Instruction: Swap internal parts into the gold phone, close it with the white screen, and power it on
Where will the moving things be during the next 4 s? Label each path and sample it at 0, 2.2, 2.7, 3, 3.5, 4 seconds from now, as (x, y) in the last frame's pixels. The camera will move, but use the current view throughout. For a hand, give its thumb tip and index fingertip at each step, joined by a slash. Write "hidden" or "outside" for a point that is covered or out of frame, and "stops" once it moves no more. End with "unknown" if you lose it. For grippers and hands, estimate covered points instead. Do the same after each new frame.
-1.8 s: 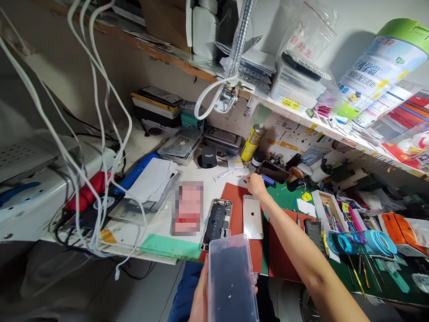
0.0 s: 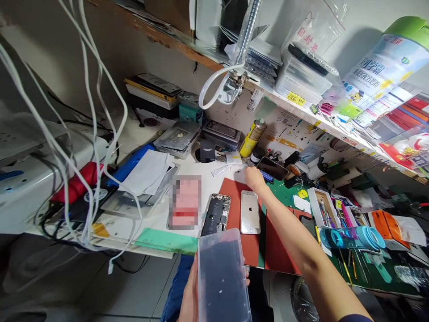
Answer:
clear plastic hinged case: (223, 276) (244, 283) (236, 287) (228, 283) (218, 280) (212, 276)
metal tweezers: (307, 251) (307, 251) (307, 251) (307, 251) (301, 240) (308, 243)
left hand: (203, 251)/(239, 258) (233, 245)/(256, 259) unknown
right hand: (239, 176)/(243, 172) (257, 305)/(239, 299) outside outside (301, 251)/(301, 256) (316, 253)/(311, 258)

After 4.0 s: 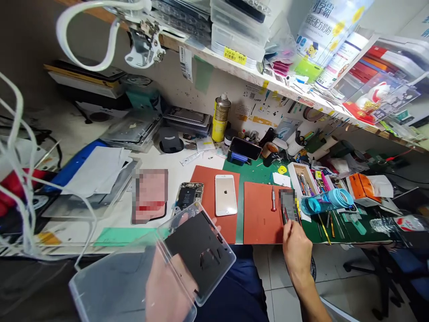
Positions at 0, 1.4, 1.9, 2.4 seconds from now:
clear plastic hinged case: (176, 261) hidden (182, 269) (186, 268)
metal tweezers: (284, 215) (191, 298) (185, 290) (192, 287)
right hand: (290, 222)/(289, 227) outside/(195, 320) outside outside/(202, 319)

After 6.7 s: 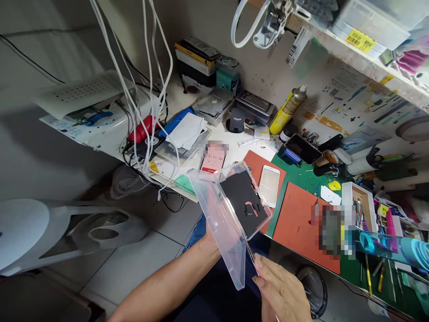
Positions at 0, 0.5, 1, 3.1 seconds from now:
metal tweezers: (253, 258) (275, 251) (369, 257) (314, 204)
right hand: (261, 287)/(256, 276) (288, 274)/(284, 273) (354, 245)/(357, 245) (307, 220)/(297, 212)

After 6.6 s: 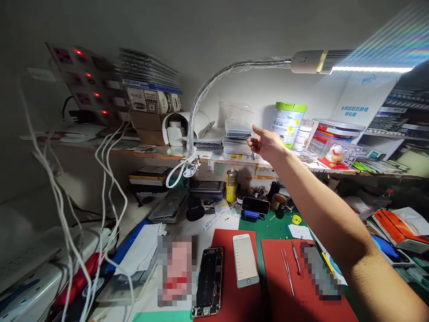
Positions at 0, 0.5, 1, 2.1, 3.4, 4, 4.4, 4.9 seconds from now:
clear plastic hinged case: (238, 131) (238, 131) (238, 131) (299, 145) (246, 141) (242, 139) stops
right hand: (252, 118)/(253, 132) (238, 238)/(228, 253) (282, 166)/(280, 179) (319, 147)/(323, 146) (246, 138)/(245, 142) (245, 143)/(248, 143) (244, 146)/(247, 144) (273, 180)/(265, 168)

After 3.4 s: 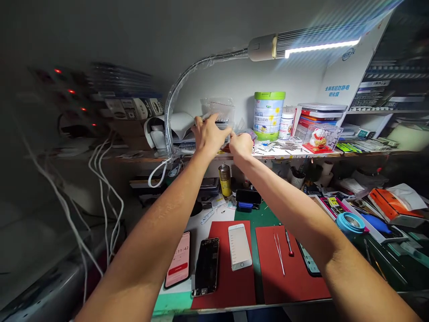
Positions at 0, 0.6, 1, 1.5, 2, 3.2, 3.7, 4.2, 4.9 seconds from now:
clear plastic hinged case: (227, 137) (221, 135) (218, 135) stops
phone with white screen: (239, 246) (239, 246) (239, 246) (239, 246) (239, 246) (243, 250) (237, 273) (236, 277) (235, 278)
left hand: (230, 129)/(219, 116) (218, 140)/(210, 116) (214, 141)/(207, 121) (200, 169)/(194, 151) (212, 294)/(212, 278) (227, 250)/(234, 252) (217, 245)/(233, 236) stops
right hand: (225, 134)/(226, 138) (225, 138)/(229, 139) (225, 142)/(228, 139) (249, 171)/(240, 162) (265, 278)/(269, 271) (245, 269)/(249, 247) (240, 310)/(247, 280) (240, 321)/(250, 285) (238, 321)/(250, 285)

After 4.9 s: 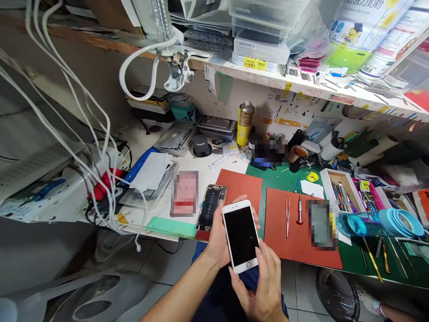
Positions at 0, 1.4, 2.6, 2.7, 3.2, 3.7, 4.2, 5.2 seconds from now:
left hand: (227, 200)/(246, 195) (229, 206)/(244, 196) (230, 212)/(241, 197) (230, 212)/(240, 197) (231, 214)/(240, 196) (232, 218)/(238, 195) (231, 212)/(240, 196) (230, 207)/(238, 196)
right hand: (236, 266)/(258, 249) (238, 263)/(264, 242) (237, 264)/(264, 244) (237, 264)/(263, 245) (238, 266)/(266, 245) stops

